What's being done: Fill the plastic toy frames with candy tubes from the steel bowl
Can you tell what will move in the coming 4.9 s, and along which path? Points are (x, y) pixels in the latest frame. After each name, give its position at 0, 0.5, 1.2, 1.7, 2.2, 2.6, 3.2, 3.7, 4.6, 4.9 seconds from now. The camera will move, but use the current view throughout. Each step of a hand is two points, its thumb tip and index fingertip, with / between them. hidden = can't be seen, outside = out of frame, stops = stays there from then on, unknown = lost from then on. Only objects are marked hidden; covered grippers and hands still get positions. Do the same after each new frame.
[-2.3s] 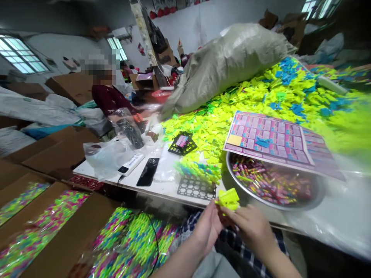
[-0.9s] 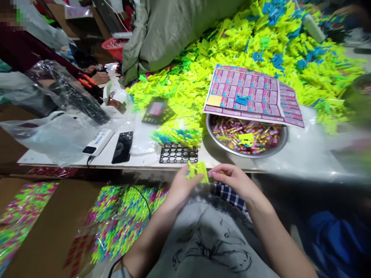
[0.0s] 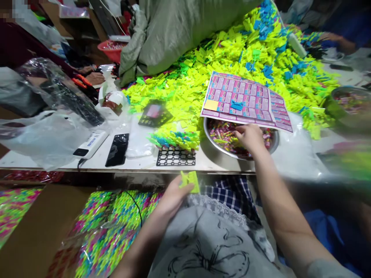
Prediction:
neon yellow plastic toy frame: (190, 181) (181, 184) (181, 180) (179, 181) (187, 177) (196, 180) (198, 184) (199, 187) (205, 194) (205, 194)
red-capped candy tube: hidden hidden hidden hidden (217, 157) (211, 183) (215, 188) (215, 191) (220, 198) (218, 201)
left hand: (195, 183)/(194, 176) (184, 185)/(183, 178) (186, 182)/(184, 174) (185, 183)/(182, 175) (190, 178)/(188, 173) (201, 183)/(198, 176) (205, 189)/(205, 183) (206, 193)/(205, 188) (211, 200)/(211, 192) (211, 200)/(209, 191)
right hand: (235, 131)/(236, 131) (211, 128)/(211, 128) (212, 127)/(212, 127) (214, 134)/(209, 134) (217, 155)/(214, 155) (209, 182)/(204, 182) (210, 190)/(206, 187) (212, 193)/(206, 191) (215, 202)/(208, 199) (215, 205)/(205, 200)

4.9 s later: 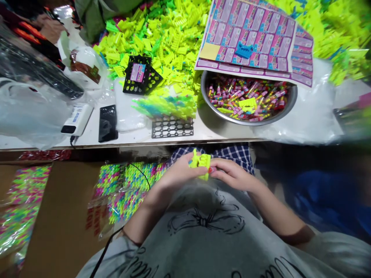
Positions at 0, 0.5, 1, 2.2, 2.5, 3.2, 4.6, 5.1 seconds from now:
neon yellow plastic toy frame: (201, 164) (203, 168) (206, 176) (203, 209) (203, 210) (194, 187) (193, 176) (202, 180)
red-capped candy tube: (215, 170) (223, 178) (226, 185) (221, 215) (221, 218) (214, 196) (226, 165) (222, 161)
left hand: (207, 170)/(205, 161) (213, 177)/(205, 170) (215, 185)/(206, 180) (211, 220)/(205, 212) (210, 220)/(203, 212) (201, 193)/(198, 189) (202, 178)/(197, 175) (201, 184)/(203, 183)
right hand: (211, 174)/(201, 170) (218, 182)/(207, 178) (220, 189)/(215, 187) (214, 220)/(223, 226) (214, 221)/(225, 230) (214, 203)/(209, 194) (220, 167)/(225, 163) (216, 171)/(220, 160)

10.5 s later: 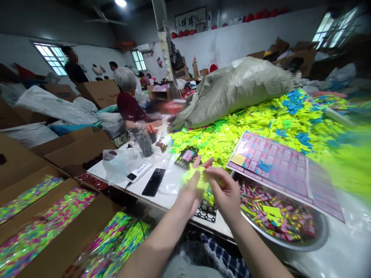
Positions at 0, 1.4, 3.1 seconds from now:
neon yellow plastic toy frame: (196, 178) (202, 185) (193, 193)
red-capped candy tube: hidden (222, 193) (207, 201)
left hand: (199, 168)/(201, 157) (213, 183)/(212, 183) (200, 192)/(204, 170)
right hand: (210, 177)/(207, 172) (218, 195)/(208, 194) (202, 201)/(199, 183)

